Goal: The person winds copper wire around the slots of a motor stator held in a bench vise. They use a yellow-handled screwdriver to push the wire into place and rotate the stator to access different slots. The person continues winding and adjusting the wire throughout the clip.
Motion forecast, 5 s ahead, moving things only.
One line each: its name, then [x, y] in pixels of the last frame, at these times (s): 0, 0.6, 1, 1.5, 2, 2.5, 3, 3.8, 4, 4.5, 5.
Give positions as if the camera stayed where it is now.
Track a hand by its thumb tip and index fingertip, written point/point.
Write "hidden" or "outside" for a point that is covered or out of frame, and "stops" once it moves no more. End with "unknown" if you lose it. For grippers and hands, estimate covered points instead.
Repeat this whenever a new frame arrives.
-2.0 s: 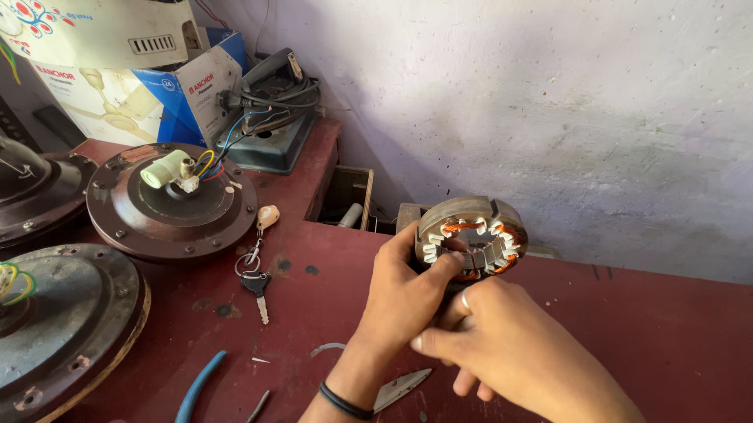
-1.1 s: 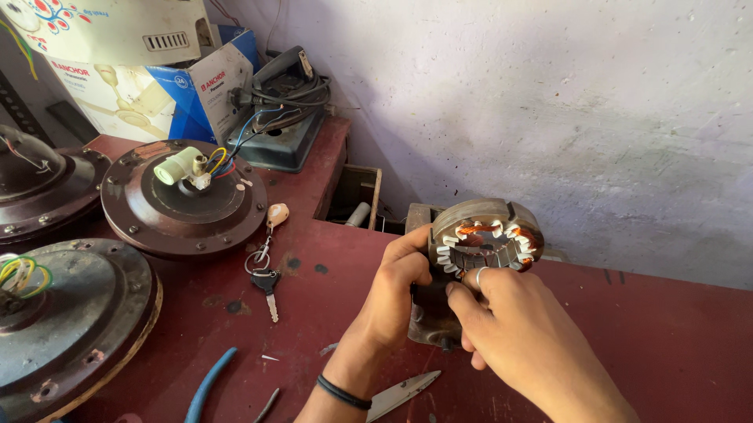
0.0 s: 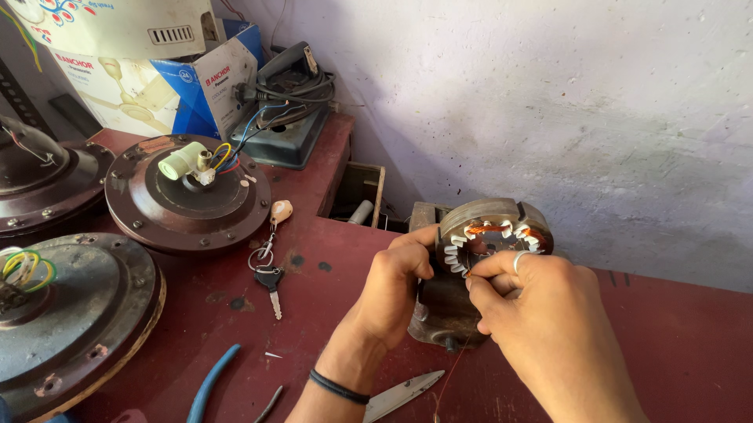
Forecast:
thin copper wire: [454, 367] [471, 293] [475, 312] [483, 320] [475, 327] [474, 344] stops
left hand: [426, 269]/[474, 250] [452, 269]/[467, 264] [463, 274]/[466, 252] [482, 279]/[461, 258] [479, 280]/[458, 257] [477, 286]/[472, 254] [479, 282]/[473, 253] [491, 291]/[470, 250] [487, 293]/[468, 250] [482, 282]/[473, 254] [484, 288]/[476, 254]
right hand: [475, 283]/[479, 281] [476, 308]/[483, 304] [479, 335]/[481, 331] [497, 362]/[501, 368] [484, 360]/[485, 357] [499, 326]/[490, 287] [515, 317]/[514, 299] [490, 270]/[543, 253] [498, 276]/[545, 263] [508, 282]/[533, 249] [503, 279]/[549, 252]

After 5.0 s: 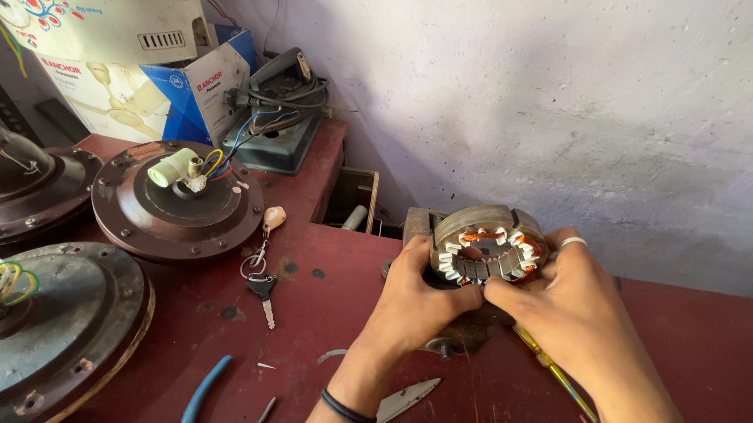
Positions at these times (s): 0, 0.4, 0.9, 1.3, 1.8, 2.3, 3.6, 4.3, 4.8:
thin copper wire: [467, 351] [460, 352] [459, 341] [452, 345] [466, 305] [457, 305] [457, 300] [442, 356] [438, 363]
left hand: [478, 295]/[470, 261] [466, 286]/[471, 257] [465, 288]/[454, 253] [461, 288]/[450, 256] [470, 318]/[419, 328] [449, 347]/[430, 354] [464, 335]/[403, 319] [469, 292]/[472, 253] [475, 290]/[474, 248]
right hand: [497, 286]/[541, 258] [495, 292]/[525, 246] [478, 282]/[492, 231] [472, 286]/[481, 244] [473, 290]/[476, 257] [481, 293]/[476, 254] [483, 298]/[472, 257] [489, 293]/[478, 260] [489, 292]/[481, 261]

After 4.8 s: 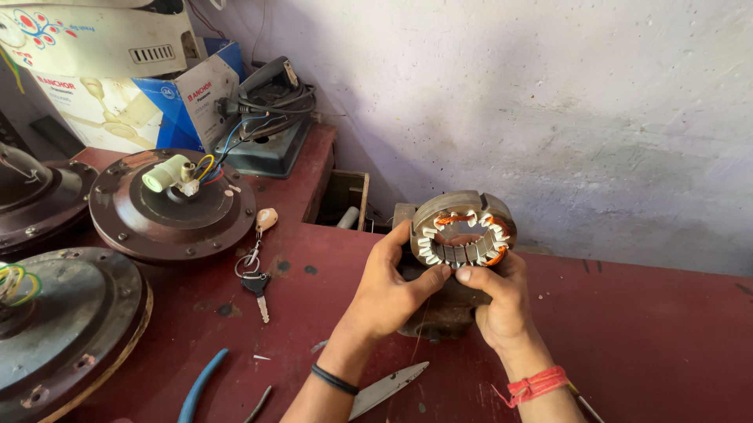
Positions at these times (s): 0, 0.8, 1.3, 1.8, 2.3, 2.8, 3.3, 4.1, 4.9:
thin copper wire: [419, 341] [389, 415] [397, 374] [430, 334] [424, 386] [506, 368] [500, 365] [511, 365] [472, 356]
right hand: [466, 273]/[458, 246] [442, 415]/[382, 341] outside [428, 342]/[402, 320] [438, 387]/[422, 376] [489, 266]/[476, 246] [500, 264]/[488, 247] [489, 303]/[485, 290] [479, 283]/[450, 235]

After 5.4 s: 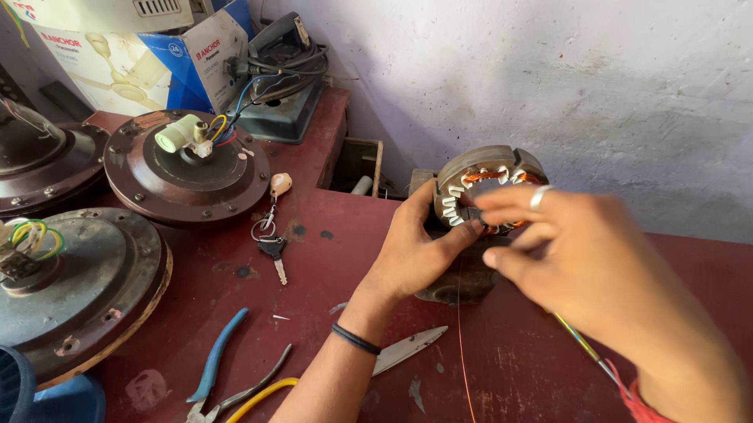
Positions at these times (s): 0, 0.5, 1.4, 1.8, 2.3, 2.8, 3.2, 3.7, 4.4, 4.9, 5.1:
thin copper wire: [460, 323] [467, 329] [487, 328] [494, 325] [502, 324] [495, 319] [491, 313] [494, 310] [495, 307] stops
left hand: [480, 223]/[472, 190] [474, 220]/[474, 195] [441, 228]/[474, 197] [452, 223]/[473, 207] [454, 225]/[469, 205] [481, 233]/[473, 207] [482, 239]/[469, 203] [481, 234]/[478, 204] [462, 229]/[472, 207] [478, 238]/[472, 205] [478, 238]/[471, 205]
right hand: [481, 251]/[467, 192] [451, 264]/[465, 275] [468, 238]/[475, 242] [476, 255]/[478, 253] [482, 257]/[483, 256] [493, 281]/[502, 276] [497, 262]/[500, 246] [486, 313]/[503, 326] [492, 269]/[495, 236] [493, 245]/[484, 205] [492, 241]/[485, 208]

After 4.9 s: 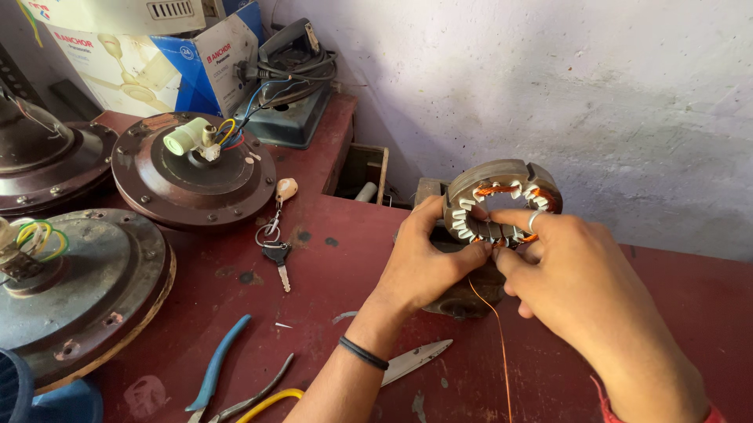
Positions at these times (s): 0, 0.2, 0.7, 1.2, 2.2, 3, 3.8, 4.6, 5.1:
thin copper wire: [498, 320] [496, 319] [500, 319] [501, 353] [506, 353] [498, 355] [502, 353] [505, 352] [477, 367]
left hand: [486, 250]/[479, 217] [486, 250]/[479, 217] [493, 251]/[474, 217] [479, 264]/[423, 275] [489, 259]/[462, 274] [479, 261]/[461, 303] [484, 259]/[480, 314] [493, 246]/[487, 308] [473, 303]/[463, 336]
right hand: [500, 257]/[491, 217] [500, 254]/[493, 220] [504, 283]/[509, 256] [490, 279]/[485, 220] [506, 265]/[499, 219] [503, 254]/[480, 227] [495, 245]/[478, 220] [498, 248]/[480, 212] [477, 246]/[478, 218]

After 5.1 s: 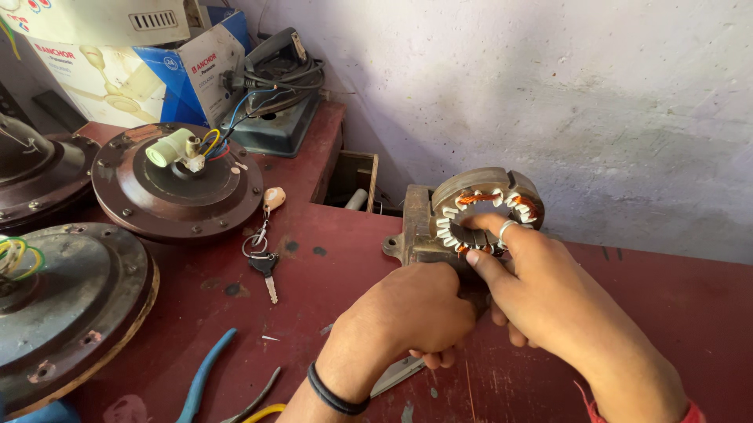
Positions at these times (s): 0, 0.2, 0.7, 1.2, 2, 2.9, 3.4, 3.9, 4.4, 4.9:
thin copper wire: [468, 374] [457, 371] [467, 355] [462, 327] [460, 327] [459, 335] [459, 332] [457, 325] [460, 369] [479, 394]
left hand: [463, 309]/[454, 343] [451, 334]/[438, 363] [448, 243]/[412, 204] [472, 252]/[469, 220] [474, 255]/[464, 231] [475, 253]/[470, 218] [475, 253]/[468, 215] [479, 249]/[465, 214] [475, 264]/[465, 221] [490, 272]/[482, 225]
right hand: [466, 252]/[466, 223] [480, 258]/[475, 226] [490, 262]/[476, 224] [504, 300]/[505, 229] [492, 256]/[494, 226] [488, 257]/[500, 216] [488, 256]/[501, 216] [488, 249]/[498, 207] [480, 267]/[482, 236] [501, 276]/[496, 252]

